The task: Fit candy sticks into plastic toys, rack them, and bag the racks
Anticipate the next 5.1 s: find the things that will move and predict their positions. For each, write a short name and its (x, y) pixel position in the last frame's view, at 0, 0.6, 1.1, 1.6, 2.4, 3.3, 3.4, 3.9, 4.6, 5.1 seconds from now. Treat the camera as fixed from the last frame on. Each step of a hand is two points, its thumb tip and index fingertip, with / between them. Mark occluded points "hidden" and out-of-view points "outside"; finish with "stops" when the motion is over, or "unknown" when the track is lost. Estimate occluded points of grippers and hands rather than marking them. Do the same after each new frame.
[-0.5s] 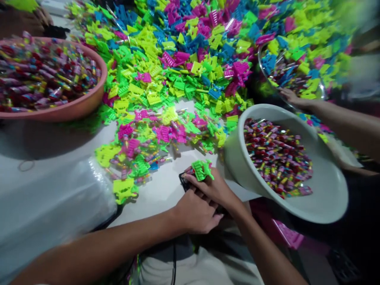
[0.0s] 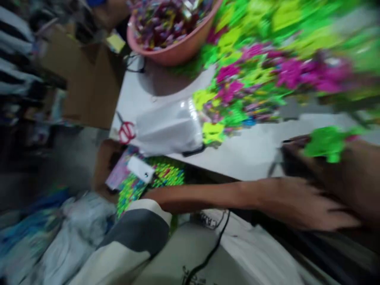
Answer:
black perforated rack: (303, 178) (295, 176) (297, 176) (297, 179) (296, 182) (322, 189) (322, 189) (322, 187) (338, 188) (352, 186)
black perforated rack: hidden (149, 208) (140, 211) (139, 213) (142, 208) (149, 207) stops
green toy with candy stick: (332, 135) (310, 131) (313, 130) (317, 135) (311, 135) (290, 145) (290, 145) (302, 146) (300, 145) (311, 147)
yellow toy with candy stick: hidden hidden hidden hidden hidden hidden hidden (369, 126) outside (357, 157)
left hand: (326, 221)/(330, 221) (159, 213)/(141, 197) (152, 208)/(135, 199) (160, 207)/(144, 196) (155, 205)/(140, 196) (199, 206)/(195, 193) (242, 191)/(241, 171) (294, 147)/(302, 144) (313, 150)/(305, 148) (324, 148)/(305, 152)

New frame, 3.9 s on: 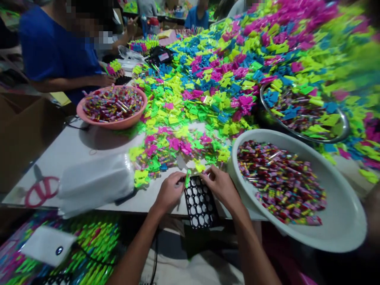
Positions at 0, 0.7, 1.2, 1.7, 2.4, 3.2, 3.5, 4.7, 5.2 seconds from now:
black perforated rack: (201, 202) (204, 200) (208, 197) (204, 202) (202, 202) (206, 208) (207, 204) (202, 203) (205, 199)
yellow toy with candy stick: (199, 167) (224, 177) (207, 180) (204, 185) (192, 192) stops
pink toy with candy stick: hidden hidden hidden hidden (186, 157) (214, 196) (210, 194) (200, 208) (200, 208)
pink toy with candy stick: hidden hidden hidden hidden hidden (231, 195) (212, 204) (216, 218) (199, 212)
left hand: (186, 180)/(189, 178) (191, 180)/(190, 180) (194, 179)/(190, 182) (187, 181)/(189, 182) (184, 181)/(188, 181) (187, 186)/(191, 185) (187, 186)/(189, 189) (187, 184)/(188, 183) (185, 183)/(187, 182)
right hand: (201, 173)/(205, 177) (210, 182)/(208, 180) (195, 185)/(192, 188) (193, 188)/(191, 189) (192, 164)/(191, 164) (210, 192)/(209, 194) (199, 201)/(197, 202) (200, 209)/(198, 209) (198, 213)/(193, 211)

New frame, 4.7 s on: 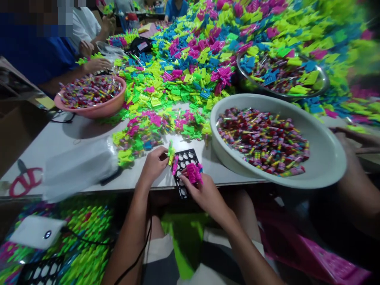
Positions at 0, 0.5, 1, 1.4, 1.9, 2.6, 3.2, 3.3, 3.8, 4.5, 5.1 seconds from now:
pink toy with candy stick: (194, 174) (179, 174) stops
yellow toy with candy stick: hidden hidden hidden hidden (193, 131) (196, 176) (184, 186) (184, 196) stops
green toy with candy stick: hidden hidden hidden hidden hidden hidden hidden hidden (199, 156) (186, 202) (190, 210)
right hand: (183, 176)/(182, 177) (183, 181)/(179, 180) (185, 114)/(192, 112) (174, 127)/(178, 120) (191, 146)/(195, 142) (183, 185)/(183, 190) (188, 182)/(184, 185) (190, 159)/(186, 159) (191, 164)/(190, 166) (193, 203)/(186, 205) (196, 141)/(193, 143)

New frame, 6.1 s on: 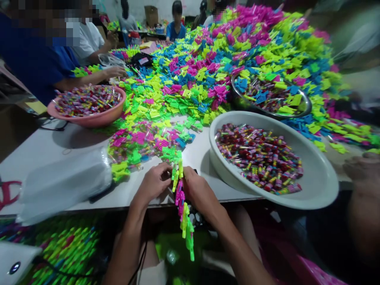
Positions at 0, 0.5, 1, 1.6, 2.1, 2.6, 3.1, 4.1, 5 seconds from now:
black perforated rack: (191, 199) (194, 198) (191, 196) (187, 196) (193, 201) (190, 195) (189, 193) (192, 195) (190, 188)
blue toy with candy stick: hidden hidden (196, 178) (190, 175) (181, 176) stops
green toy with candy stick: hidden hidden hidden hidden hidden hidden (202, 185) (184, 186) (184, 186)
pink toy with candy stick: hidden hidden hidden hidden hidden hidden (177, 138) (177, 139) (201, 196)
right hand: (181, 176)/(178, 177) (179, 148)/(173, 144) (208, 192)/(203, 189) (180, 180)/(180, 185) (184, 178)/(179, 174) (176, 146)/(173, 147) (187, 188)/(185, 191) (177, 147)/(179, 150) (190, 202)/(190, 208)

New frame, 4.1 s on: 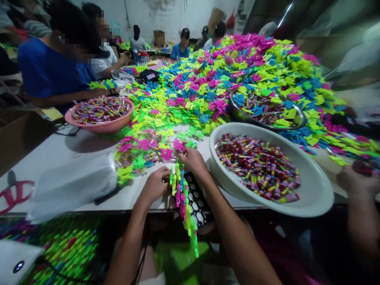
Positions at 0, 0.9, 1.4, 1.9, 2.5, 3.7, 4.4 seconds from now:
black perforated rack: (193, 201) (191, 194) (190, 194) (191, 197) (191, 200) (191, 198) (190, 196)
pink toy with candy stick: (179, 146) (201, 200) (204, 193) (193, 200) hidden (189, 198) (189, 198)
pink toy with candy stick: (167, 154) (167, 154) (167, 154) (167, 154) (176, 151) (195, 211) (195, 211)
green toy with candy stick: hidden hidden hidden hidden hidden (184, 162) (198, 188)
right hand: (179, 154)/(181, 157) (190, 207)/(190, 213) (187, 204)/(187, 205) (193, 214)/(184, 214) (182, 160)/(182, 160) (190, 172)/(188, 171) (205, 199)/(203, 198)

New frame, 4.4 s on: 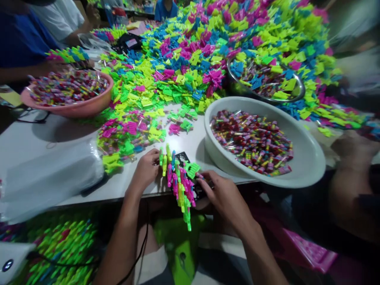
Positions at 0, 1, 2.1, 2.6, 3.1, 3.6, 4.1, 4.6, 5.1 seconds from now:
black perforated rack: (185, 178) (186, 178) (176, 170) stops
green toy with candy stick: (192, 169) (201, 204) (187, 191) hidden hidden hidden hidden hidden hidden
green toy with candy stick: hidden hidden hidden hidden (171, 118) (179, 135) (184, 131) (170, 142) (166, 142)
left hand: (163, 164)/(169, 164) (165, 162)/(168, 160) (152, 151)/(152, 147) (182, 105)/(171, 112) (167, 71)/(166, 87) (168, 74)/(168, 86) (162, 75)/(162, 87) (163, 80)/(159, 92) (160, 78)/(156, 92)
right hand: (200, 180)/(198, 179) (191, 207)/(189, 209) (182, 127)/(176, 126) (177, 119)/(172, 113) (179, 128)/(179, 130) (172, 147)/(171, 152) (175, 144)/(173, 146) (175, 152)/(169, 153) (168, 128)/(165, 128)

